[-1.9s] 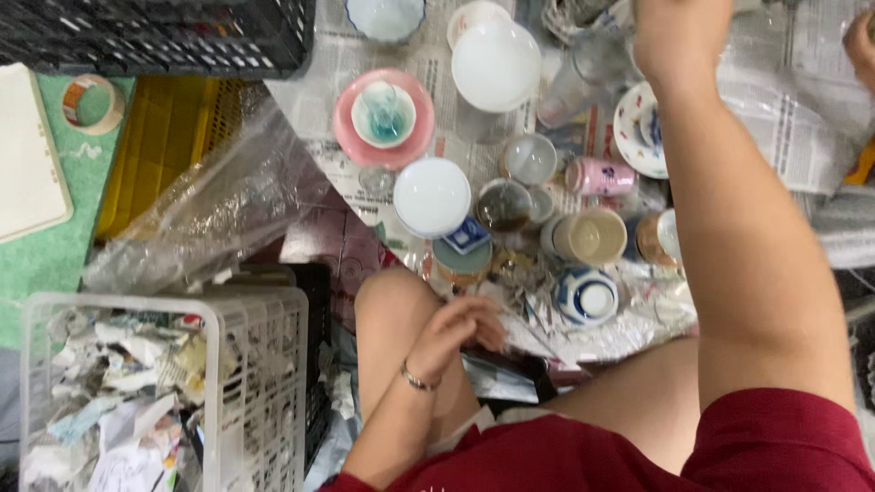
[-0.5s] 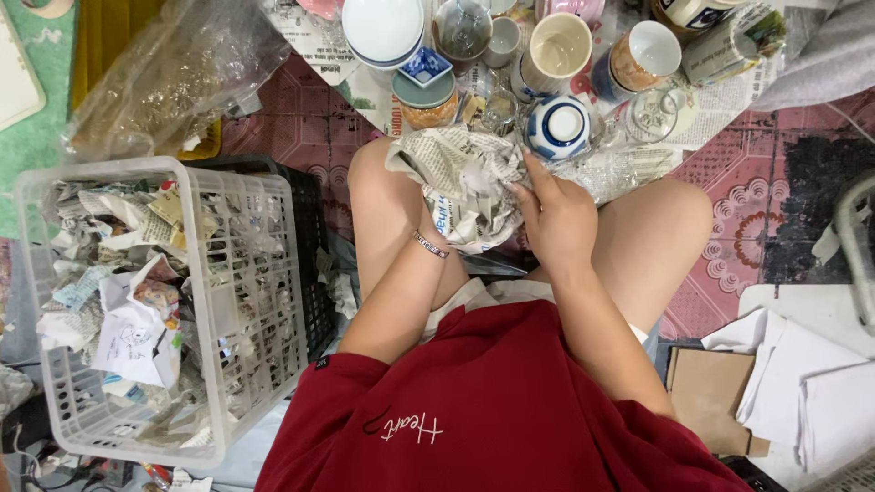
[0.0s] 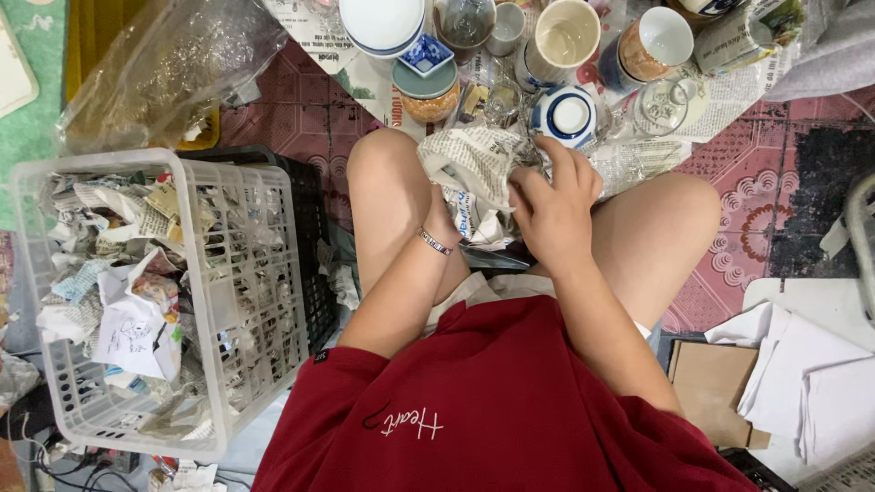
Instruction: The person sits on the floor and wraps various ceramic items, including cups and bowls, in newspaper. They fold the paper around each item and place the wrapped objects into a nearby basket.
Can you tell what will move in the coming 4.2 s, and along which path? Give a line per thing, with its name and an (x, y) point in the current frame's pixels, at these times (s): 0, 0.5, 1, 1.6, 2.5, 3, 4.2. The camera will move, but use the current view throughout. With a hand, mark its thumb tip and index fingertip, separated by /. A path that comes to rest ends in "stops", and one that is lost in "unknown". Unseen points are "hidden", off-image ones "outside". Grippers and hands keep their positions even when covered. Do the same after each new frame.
pale green ceramic bowl: hidden hidden hidden (447, 184) (462, 172) (472, 178) outside
printed newspaper sheet: (473, 180) (495, 191) (458, 180) (478, 187) (502, 234) (500, 242) (473, 199)
left hand: (452, 163)/(484, 153) (462, 164)/(499, 162) (453, 163)/(478, 154) (455, 163)/(481, 154) (451, 153)/(481, 141) (449, 156)/(480, 143) (447, 156)/(475, 135)
right hand: (508, 195)/(515, 172) (546, 201)/(538, 199) (493, 205)/(507, 165) (583, 166)/(600, 138) (631, 200)/(614, 184) (567, 207)/(589, 162) (795, 23)/(807, 6)

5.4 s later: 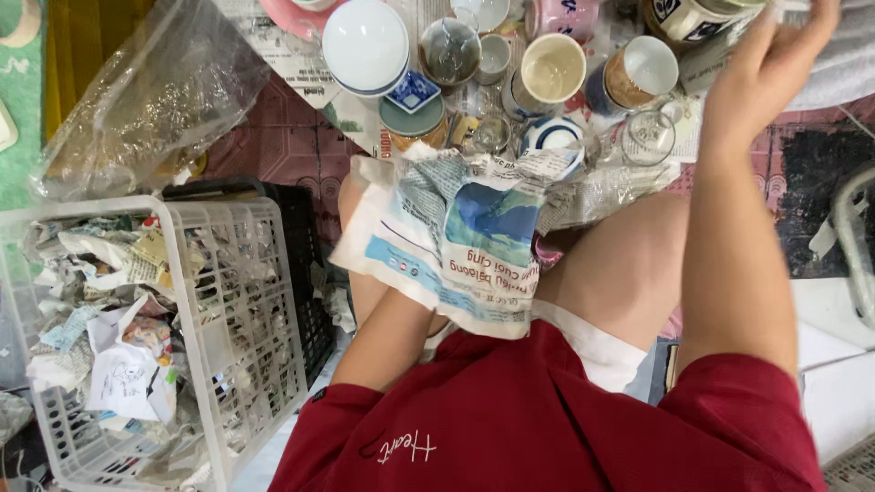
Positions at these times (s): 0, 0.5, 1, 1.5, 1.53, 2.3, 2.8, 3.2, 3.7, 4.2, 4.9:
printed newspaper sheet: (454, 235) (455, 248) (482, 236) (447, 255) (450, 252) (525, 224) (513, 219) (506, 231) (507, 258) (495, 264) (501, 240)
left hand: (451, 212)/(491, 193) (445, 215)/(487, 197) (418, 199)/(459, 176) (414, 203)/(457, 178) (413, 203)/(457, 179) (473, 234)/(481, 213) (468, 249)/(475, 227) (460, 255)/(455, 216) (472, 309)/(471, 258) (465, 323)/(475, 307) (443, 250)/(431, 214)
right hand: (758, 22)/outside (566, 240)/(565, 217) (601, 229)/(626, 214) (545, 283)/(543, 245) (547, 277)/(548, 243) (625, 288)/(635, 243) (668, 245)/(685, 237) (571, 270)/(574, 261) (568, 270)/(564, 240) (575, 275)/(556, 250) (570, 295)/(575, 225)

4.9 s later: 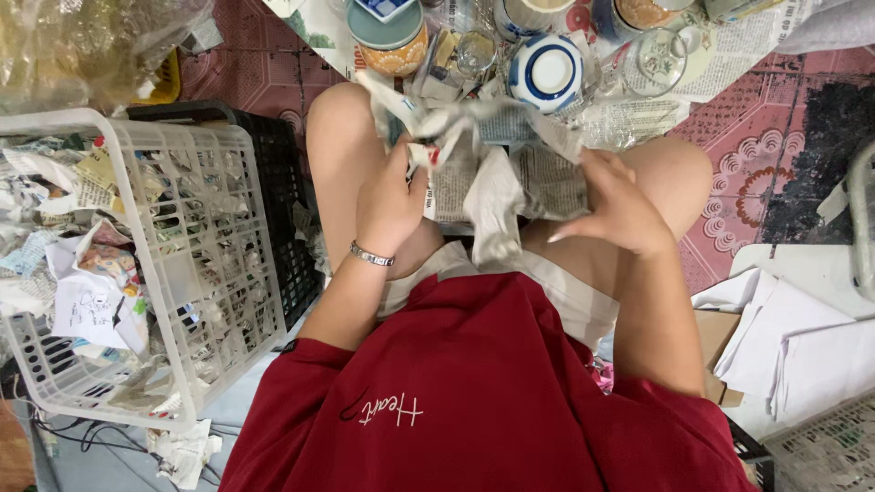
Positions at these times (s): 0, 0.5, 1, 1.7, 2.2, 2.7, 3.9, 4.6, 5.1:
printed newspaper sheet: (485, 164) (456, 146) (471, 145) (476, 169) (477, 187) (522, 164) (514, 104) (558, 130) (518, 128)
left hand: (420, 174)/(408, 131) (453, 185)/(495, 162) (451, 195)/(474, 149) (475, 190)/(469, 192) (497, 178)/(487, 136) (432, 153)/(430, 137) (392, 127)/(383, 108) (453, 186)/(403, 142) (466, 210)/(444, 214)
right hand: (557, 229)/(569, 150) (515, 185)/(557, 105) (541, 149)/(534, 131) (568, 165)/(556, 150) (560, 160)/(555, 156) (614, 146)/(608, 135) (582, 227)/(564, 165) (523, 191)/(508, 172) (555, 175)/(553, 156)

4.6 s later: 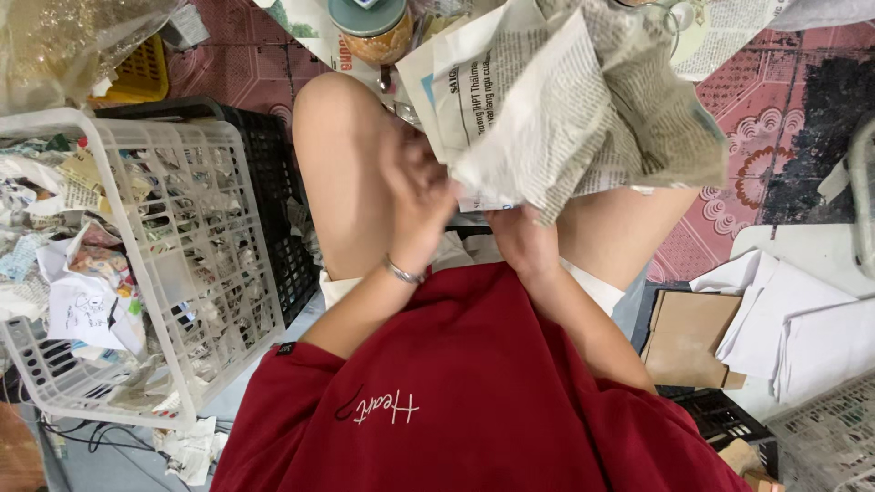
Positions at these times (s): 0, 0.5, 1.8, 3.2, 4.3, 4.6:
printed newspaper sheet: (561, 116) (518, 116) (547, 144) (517, 175) (500, 191) (522, 181)
left hand: (452, 179)/(399, 134) (466, 202)/(443, 207) (463, 208)/(405, 140) (449, 185)/(458, 170) (454, 176)/(437, 107) (474, 187)/(499, 147)
right hand: (524, 181)/(508, 162) (557, 164)/(555, 143) (609, 143)/(614, 126) (573, 195)/(572, 176) (582, 212)/(561, 188) (564, 239)/(583, 148)

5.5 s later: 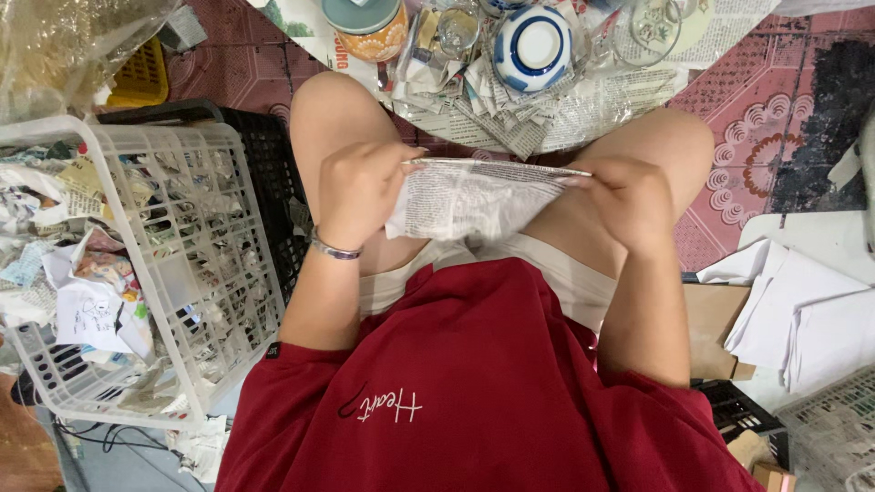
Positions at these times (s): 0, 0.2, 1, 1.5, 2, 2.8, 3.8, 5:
printed newspaper sheet: (479, 198) (486, 215) (486, 186) (499, 230) (499, 216) (499, 239) (506, 191) (490, 192)
left hand: (415, 164)/(421, 157) (438, 183)/(433, 150) (455, 171)/(458, 157) (455, 205)/(464, 193) (464, 207)/(470, 175) (492, 222)/(479, 206) (470, 201)/(456, 201) (474, 194)/(475, 177)
right hand: (573, 186)/(568, 172) (585, 180)/(578, 171) (528, 181)/(515, 167) (529, 206)/(527, 189) (534, 214)/(532, 213) (497, 214)/(497, 200) (527, 205)/(525, 182) (511, 184)/(513, 178)

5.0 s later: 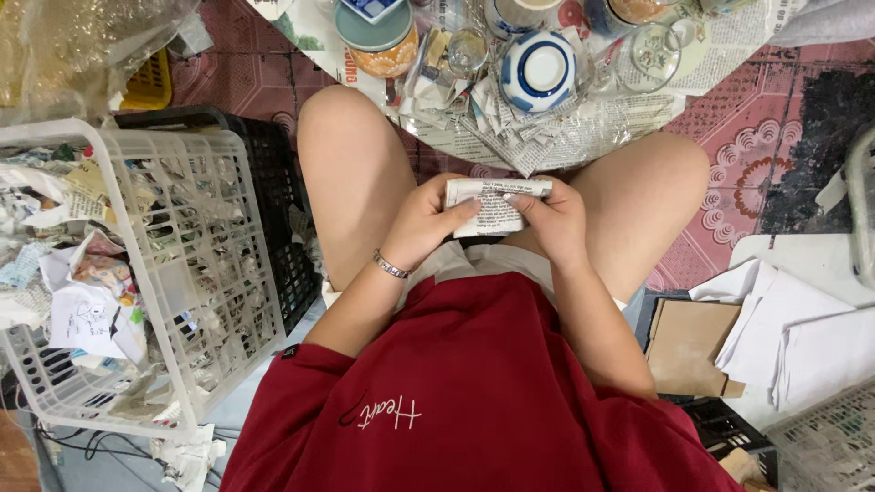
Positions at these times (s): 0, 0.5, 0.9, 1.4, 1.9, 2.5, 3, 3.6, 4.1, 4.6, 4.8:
printed newspaper sheet: (492, 205) (441, 156) (439, 124) (530, 80) hidden hidden hidden hidden hidden hidden hidden
blue and white round ceramic cup: (539, 71) (539, 71) (534, 76) (622, 83) (541, 72) (549, 62) stops
small crumpled newspaper bundle: hidden hidden hidden hidden hidden hidden hidden outside outside (464, 134) (465, 149)
left hand: (478, 206)/(479, 189) (423, 165)/(437, 155) (422, 144)/(439, 138) (511, 92)/(525, 104) (457, 126)/(485, 143) (469, 136)/(485, 143) (447, 134)/(466, 137) (424, 112)/(451, 111) (427, 117)/(456, 109) (460, 176)/(446, 109) (429, 144)/(443, 107)
right hand: (512, 197)/(515, 192) (508, 113)/(560, 48) (513, 115)/(563, 48) (573, 123)/(670, 80) (514, 112)/(551, 52) (525, 117)/(566, 52) outside outside unknown

